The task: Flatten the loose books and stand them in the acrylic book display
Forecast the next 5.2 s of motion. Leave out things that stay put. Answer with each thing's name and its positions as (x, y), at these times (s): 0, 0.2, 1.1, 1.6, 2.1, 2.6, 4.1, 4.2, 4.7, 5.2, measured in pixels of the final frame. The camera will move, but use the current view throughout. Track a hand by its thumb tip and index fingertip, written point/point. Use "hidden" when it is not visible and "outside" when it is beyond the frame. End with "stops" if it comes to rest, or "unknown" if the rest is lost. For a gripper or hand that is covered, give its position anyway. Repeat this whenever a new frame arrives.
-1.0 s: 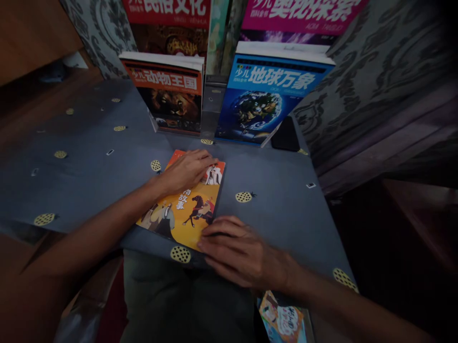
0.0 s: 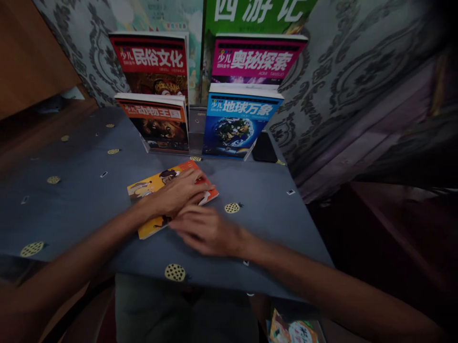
orange and yellow paperback book: (170, 195) (170, 196) (174, 192) (174, 190) (174, 189) (170, 195) (169, 185) stops
left hand: (204, 194)/(213, 190) (210, 203)/(210, 192) (213, 195)/(211, 191) (212, 194)/(211, 191) (212, 195)/(211, 190) (188, 200)/(194, 187) (157, 226)/(175, 206) (158, 223)/(175, 206) (157, 221)/(173, 206) (157, 219)/(172, 208)
right hand: (178, 227)/(169, 226) (223, 185)/(215, 183) (228, 183)/(219, 179) (228, 182)/(219, 179) (228, 187)/(217, 182) (221, 188)/(210, 184) (213, 182)/(203, 175) (212, 183)/(202, 175) (207, 190)/(196, 183) (192, 212)/(177, 202)

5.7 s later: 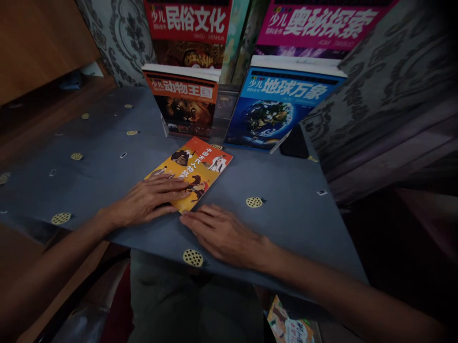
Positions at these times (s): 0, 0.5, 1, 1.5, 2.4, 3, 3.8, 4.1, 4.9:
orange and yellow paperback book: (188, 171) (193, 174) (191, 174) (199, 186) (195, 184) (195, 183) (189, 177) stops
left hand: (177, 208)/(193, 193) (180, 188)/(188, 177) (180, 179)/(184, 165) (186, 180)/(188, 171) (187, 171)/(191, 159) (233, 181)/(229, 160) (218, 183)/(230, 166) (218, 184)/(231, 166) (195, 153)/(191, 146)
right hand: (194, 232)/(177, 223) (195, 228)/(181, 221) (228, 171)/(222, 162) (223, 164)/(214, 155) (220, 170)/(217, 156) (240, 153)/(229, 148) (248, 152)/(238, 147) (244, 155)/(232, 153) (231, 169)/(225, 170)

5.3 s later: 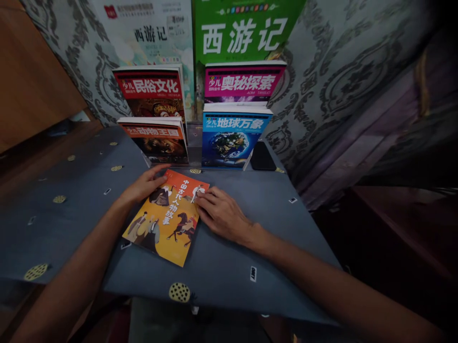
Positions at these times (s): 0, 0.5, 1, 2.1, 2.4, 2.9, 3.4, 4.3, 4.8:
orange and yellow paperback book: (169, 214) (166, 212) (196, 183) (183, 213) (172, 215) (177, 213) (174, 214) (173, 213) (162, 207)
left hand: (171, 177)/(171, 167) (166, 180)/(171, 173) (166, 164)/(172, 180) (184, 197)/(184, 180) (176, 198)/(175, 186) (195, 195)/(215, 190) (193, 194)/(212, 189) (209, 213)/(203, 195) (203, 209)/(198, 201)
right hand: (196, 209)/(193, 206) (192, 247)/(178, 203) (208, 195)/(201, 184) (204, 190)/(206, 182) (208, 188)/(208, 184) (216, 180)/(213, 179) (221, 180)/(215, 178) (217, 185)/(210, 183) (213, 187)/(205, 185)

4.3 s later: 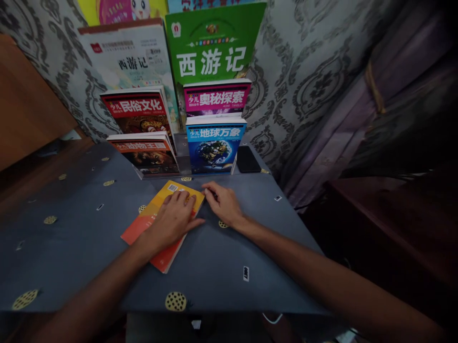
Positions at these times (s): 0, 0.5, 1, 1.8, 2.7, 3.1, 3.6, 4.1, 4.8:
orange and yellow paperback book: (166, 222) (155, 217) (155, 216) (154, 217) (158, 211) stops
left hand: (201, 218)/(194, 202) (194, 215)/(190, 208) (194, 210)/(189, 210) (194, 213)/(190, 209) (151, 203)/(158, 194) (157, 208)/(157, 197) (153, 252)/(164, 228) (156, 249)/(164, 232) (154, 247)/(163, 233)
right hand: (206, 191)/(200, 189) (202, 193)/(195, 192) (203, 193)/(196, 191) (200, 198)/(191, 195) (190, 205)/(188, 203) (193, 199)/(186, 196) (194, 199)/(186, 196) (182, 215)/(173, 213) (173, 244)/(154, 236)

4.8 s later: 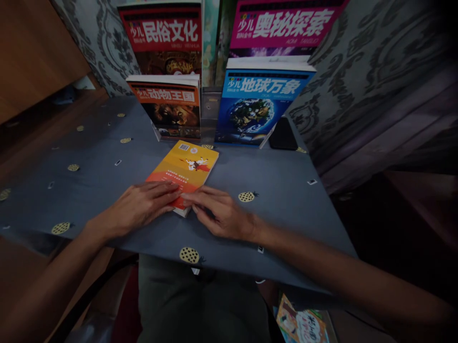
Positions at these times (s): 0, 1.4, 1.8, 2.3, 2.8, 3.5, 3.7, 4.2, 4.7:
orange and yellow paperback book: (182, 175) (184, 175) (183, 177) (181, 177) (178, 177) (180, 179) (179, 171) (164, 152) (169, 130)
left hand: (173, 207)/(181, 196) (195, 172)/(209, 170) (194, 166)/(203, 160) (179, 155)/(178, 144) (175, 152)/(171, 144) (181, 152)/(175, 142) (173, 143)/(167, 129) (153, 128)/(146, 118) (153, 105)/(146, 94)
right hand: (194, 207)/(177, 196) (190, 217)/(179, 215) (205, 179)/(201, 172) (206, 179)/(204, 168) (205, 180)/(203, 170) (204, 172)/(215, 148) (196, 165)/(196, 164) (177, 142)/(180, 144) (182, 120)/(184, 112)

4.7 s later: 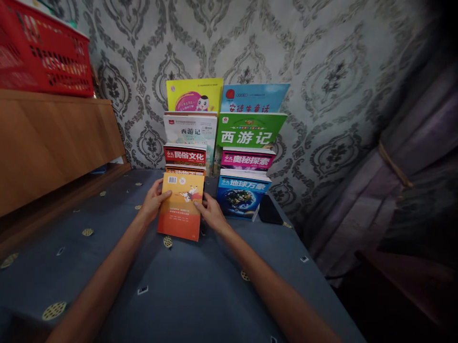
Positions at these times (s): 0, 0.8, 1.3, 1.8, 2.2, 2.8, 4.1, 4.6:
orange and yellow paperback book: (181, 206) (187, 179) (186, 180) (183, 183) (184, 184) (185, 187) stops
left hand: (175, 191)/(168, 180) (177, 171)/(167, 158) (177, 171)/(166, 158) (172, 177)/(162, 166) (173, 177)/(164, 167) (171, 180)/(166, 171) (170, 183)/(173, 164) (172, 182)/(175, 164)
right hand: (192, 200)/(192, 193) (200, 180)/(200, 176) (201, 181)/(199, 177) (199, 184)/(198, 179) (199, 185)/(198, 182) (199, 188)/(200, 184) (198, 187)/(200, 185) (202, 188)/(204, 172)

